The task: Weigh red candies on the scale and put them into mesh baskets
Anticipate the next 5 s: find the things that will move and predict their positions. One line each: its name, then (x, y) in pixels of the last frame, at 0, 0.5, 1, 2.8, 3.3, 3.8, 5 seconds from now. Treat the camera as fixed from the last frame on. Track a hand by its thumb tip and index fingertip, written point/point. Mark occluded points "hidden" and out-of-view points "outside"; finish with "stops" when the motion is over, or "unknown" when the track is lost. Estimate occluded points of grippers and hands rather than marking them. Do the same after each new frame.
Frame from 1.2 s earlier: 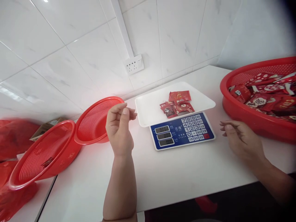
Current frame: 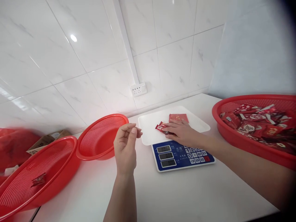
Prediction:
left hand: (134, 129)/(135, 126) (132, 129)/(134, 126) (131, 129)/(132, 126) (140, 129)/(140, 127) (141, 128)/(140, 126) (142, 129)/(141, 127) (137, 130)/(138, 129)
right hand: (166, 134)/(161, 130) (183, 128)/(181, 129) (181, 125)/(180, 128) unknown

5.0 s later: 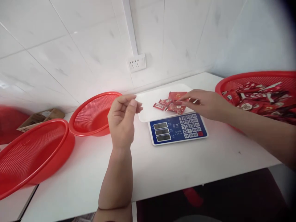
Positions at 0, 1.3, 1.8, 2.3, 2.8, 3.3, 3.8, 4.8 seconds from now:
large flat red candy packet: (177, 96) (177, 96) (177, 96) (177, 96) (177, 96) (177, 96) (177, 97) (129, 98)
red and gold patterned candy: (176, 109) (176, 109) (176, 109) (182, 107) (172, 104) (116, 104) (109, 112) (109, 112)
small red candy: (190, 100) (179, 102) (179, 102) (179, 102) (179, 102) (179, 102) hidden hidden
left hand: (136, 100)/(136, 99) (128, 102)/(123, 96) (130, 118)/(127, 120) (185, 105)/(171, 95) (170, 102)/(163, 92) (116, 101)/(111, 100) (182, 98)/(169, 89) (134, 98)/(130, 96)
right hand: (184, 102)/(179, 101) (211, 108)/(208, 98) unknown

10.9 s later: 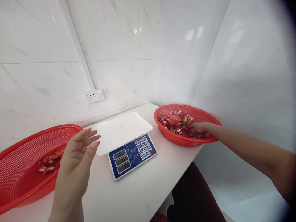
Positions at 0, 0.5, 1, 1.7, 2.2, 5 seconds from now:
bunch of red wrapped candies: hidden (185, 115) (125, 130) (125, 132) (124, 132) (127, 127)
left hand: (97, 139)/(91, 130) (95, 140)/(91, 130) (77, 143)/(73, 130) (81, 143)/(77, 131) (82, 143)/(80, 132) (95, 138)/(90, 132)

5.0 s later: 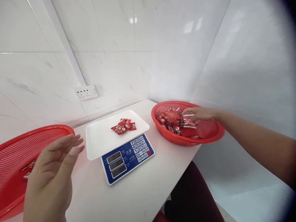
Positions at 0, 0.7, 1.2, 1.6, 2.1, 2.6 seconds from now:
red candy packet with white edges: hidden (109, 147) (108, 141) (99, 145) stops
left hand: (79, 145)/(73, 137) (115, 149)/(115, 145) (101, 146)/(99, 139) (81, 145)/(77, 136) (83, 146)/(80, 136) (84, 146)/(81, 137)

